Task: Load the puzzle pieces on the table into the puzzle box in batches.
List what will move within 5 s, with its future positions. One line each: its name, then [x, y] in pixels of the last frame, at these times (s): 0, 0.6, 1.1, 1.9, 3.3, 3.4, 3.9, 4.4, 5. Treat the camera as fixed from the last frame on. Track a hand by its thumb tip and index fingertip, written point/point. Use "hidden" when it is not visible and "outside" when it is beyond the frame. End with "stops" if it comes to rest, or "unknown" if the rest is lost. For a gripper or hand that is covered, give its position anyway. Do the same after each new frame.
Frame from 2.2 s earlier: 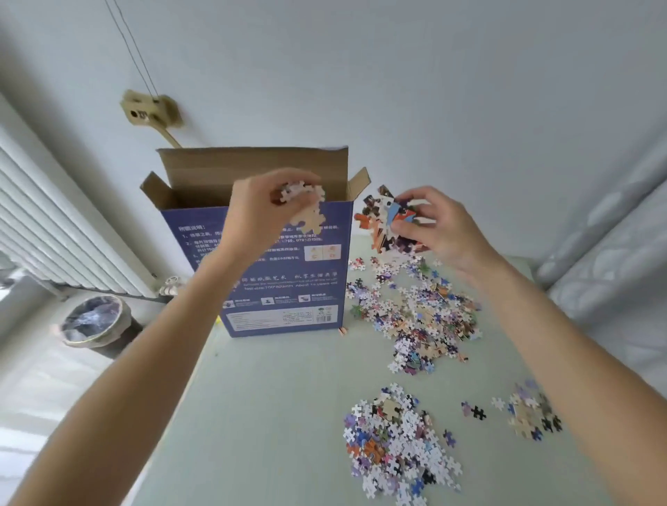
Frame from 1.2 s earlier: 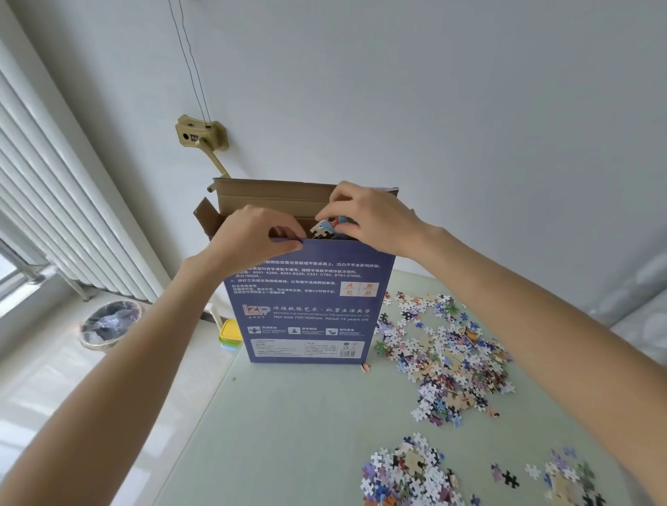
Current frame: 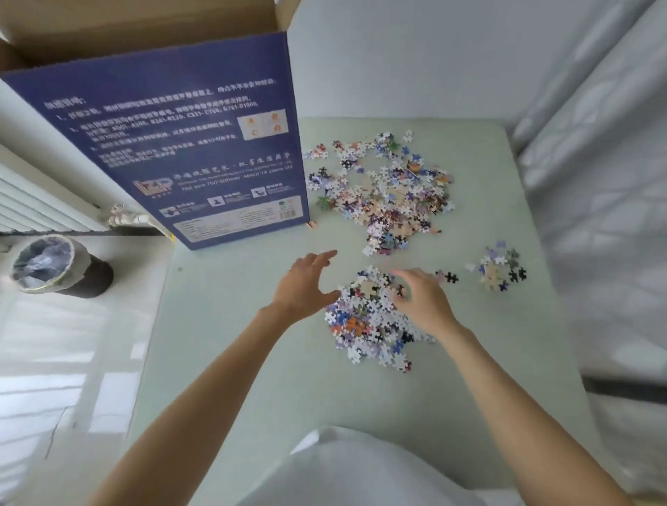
handful of orange and white puzzle pieces: hidden [353, 320] [352, 316] [333, 304] outside [174, 1] hidden hidden hidden
handful of mixed puzzle pieces: hidden [369, 313] [366, 308] [374, 293] [349, 107] [313, 35] [197, 15] hidden hidden
left hand: [342, 290]/[336, 249] [361, 338]/[352, 289] [359, 329]/[349, 297] [335, 305]/[333, 306] outside [181, 10]/outside [166, 35]/[166, 37] [152, 30]/[156, 29] [331, 280]/[325, 248]
right hand: [391, 295]/[390, 269] [358, 340]/[371, 283] [360, 332]/[352, 279] [386, 295]/[376, 285] [334, 114]/[333, 85] [300, 42]/[296, 13] [200, 8]/outside [206, 18]/[190, 3] [380, 279]/[382, 238]

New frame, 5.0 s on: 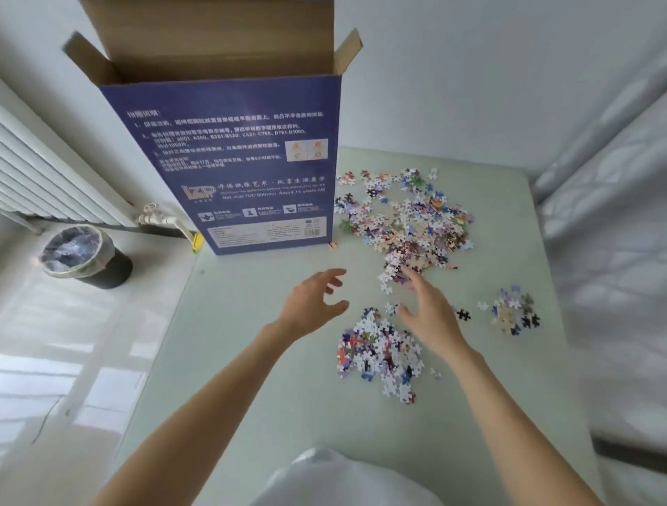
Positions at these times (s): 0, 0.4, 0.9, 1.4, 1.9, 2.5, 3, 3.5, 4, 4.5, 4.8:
small handful of puzzle pieces: hidden hidden [359, 350] [362, 359] [362, 358] [339, 298] [233, 29] hidden hidden hidden hidden
small handful of puzzle pieces: hidden hidden [378, 350] [376, 359] [382, 359] [415, 324] [355, 37] [284, 53] [285, 46] hidden hidden
small pile of mostly white puzzle pieces: [379, 353] [379, 353] [375, 360] [377, 373] [373, 348] stops
left hand: [349, 300]/[346, 269] [370, 372]/[349, 325] [369, 372]/[354, 327] [366, 368]/[363, 340] [364, 359]/[362, 348] [352, 302]/[348, 295] [242, 33]/[236, 17] [232, 57]/[235, 52] [241, 81]/[246, 77] [236, 80]/[241, 76] [230, 86]/[234, 83]
right hand: [395, 306]/[402, 266] [382, 370]/[413, 331] [365, 368]/[383, 330] [368, 371]/[377, 337] [376, 361]/[379, 343] [400, 329]/[402, 323] [330, 53]/[330, 43] [275, 71]/[272, 62] [271, 66]/[278, 52] [290, 49]/[276, 42] [331, 77]/[345, 74]

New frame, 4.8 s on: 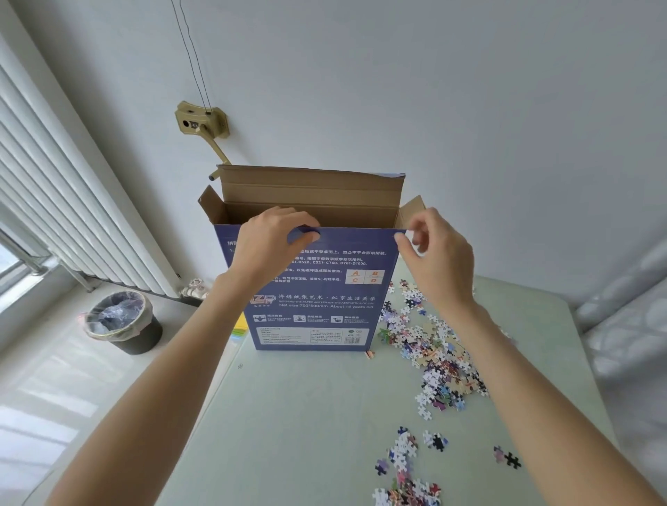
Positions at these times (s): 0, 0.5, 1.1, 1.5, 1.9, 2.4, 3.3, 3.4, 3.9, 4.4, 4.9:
blue cardboard puzzle box: [311, 280] [271, 300] [259, 314] [289, 334] stops
small pile of mostly white puzzle pieces: [406, 481] [406, 481] [406, 481] [406, 481] [406, 481] [406, 483] [452, 411] [452, 411] hidden hidden hidden
small cluster of tan, purple and dark puzzle pieces: [567, 465] [567, 465] [567, 465] [567, 465] [567, 465] [567, 465] [567, 465] [577, 458] [469, 445] [473, 461] [473, 461]
left hand: [314, 230]/[316, 226] [276, 251]/[281, 244] [253, 282]/[259, 257] [342, 353]/[350, 329] outside/[367, 462] outside/[405, 479] [423, 431]/[424, 408] [424, 453]/[416, 422] [417, 501]/[409, 461] [435, 416]/[423, 387] [414, 318]/[412, 304]
right hand: [398, 232]/[410, 231] [350, 256]/[368, 242] [333, 276]/[346, 247] [406, 376]/[408, 345] outside/[468, 495] outside/[438, 492] [495, 430]/[489, 414] [532, 450]/[538, 431] [472, 439]/[471, 416] [529, 451]/[535, 441] [481, 330]/[478, 316]

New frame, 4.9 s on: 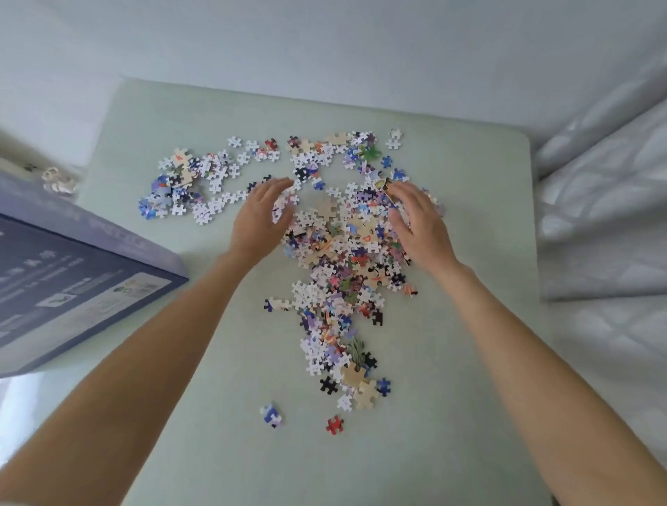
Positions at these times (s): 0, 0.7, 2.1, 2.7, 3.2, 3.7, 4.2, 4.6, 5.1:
large pile of puzzle pieces: [342, 245] [342, 238] [343, 296] [346, 301] [337, 347] [335, 356] [330, 366] stops
large handful of colorful puzzle pieces: hidden hidden hidden hidden hidden [356, 320] [349, 309] [354, 304] [351, 320]
left hand: [293, 201]/[293, 179] [330, 182]/[326, 157] [317, 232]/[326, 223] [336, 235]/[338, 208] [337, 354]/[331, 287] [335, 335]/[327, 291] [329, 313]/[324, 286] [326, 307]/[323, 287] [327, 316]/[319, 293]
right hand: [389, 206]/[390, 184] [343, 182]/[335, 163] [351, 219]/[344, 210] [356, 225]/[346, 206] [344, 339]/[357, 280] [353, 340]/[354, 290] [331, 324]/[352, 290] [345, 315]/[356, 285] [341, 330]/[349, 301]

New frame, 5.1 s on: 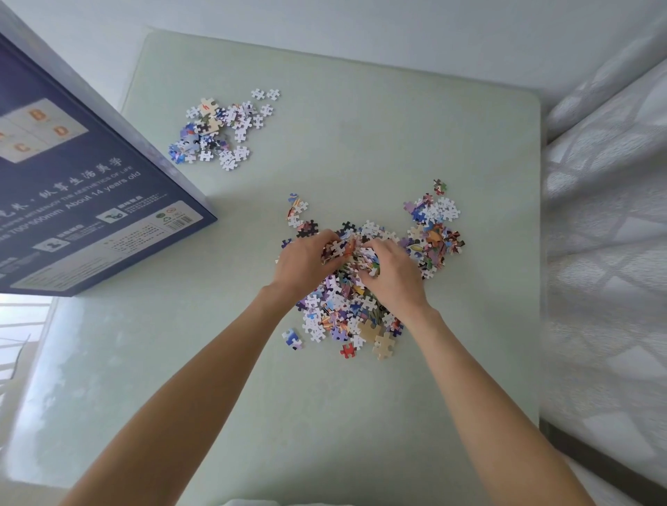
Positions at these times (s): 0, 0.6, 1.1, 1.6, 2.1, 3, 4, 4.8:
handful of tan, orange and white puzzle pieces: [337, 250] [321, 257] [231, 294] outside outside hidden hidden hidden
large handful of colorful puzzle pieces: [367, 259] [381, 261] [391, 281] outside hidden outside hidden hidden
left hand: [345, 253]/[337, 234] [328, 261]/[321, 246] [233, 309]/[222, 281] unknown
right hand: [358, 267]/[365, 242] [372, 269]/[379, 245] [360, 290]/[402, 246] unknown

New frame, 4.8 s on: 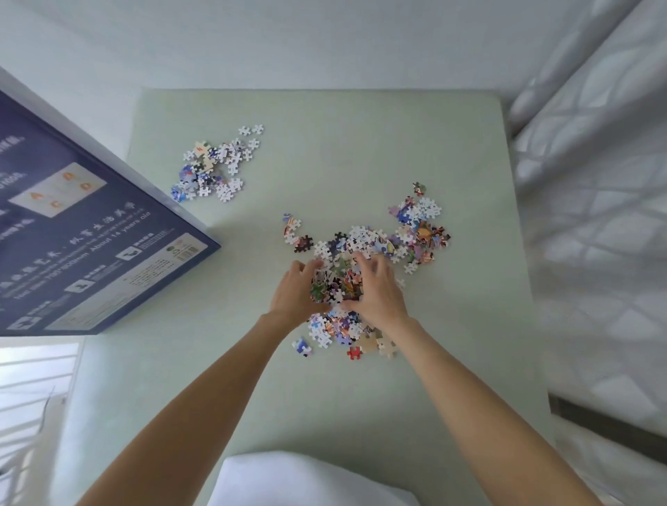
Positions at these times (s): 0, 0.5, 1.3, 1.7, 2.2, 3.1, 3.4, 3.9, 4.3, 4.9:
handful of green and dark puzzle pieces: [322, 289] [313, 278] [293, 280] [290, 287] [143, 265] outside outside hidden hidden hidden
handful of purple and white puzzle pieces: [350, 284] [341, 276] [340, 278] [348, 279] [293, 257] outside outside outside outside hidden
left hand: [333, 306]/[322, 261] [321, 283]/[322, 263] [304, 281]/[305, 274] [302, 289]/[302, 281] [169, 261]/[174, 241] outside outside outside outside outside
right hand: [337, 301]/[355, 252] [328, 296]/[344, 250] [334, 281]/[335, 262] [342, 284]/[345, 259] [288, 267]/[298, 230] outside outside outside outside outside

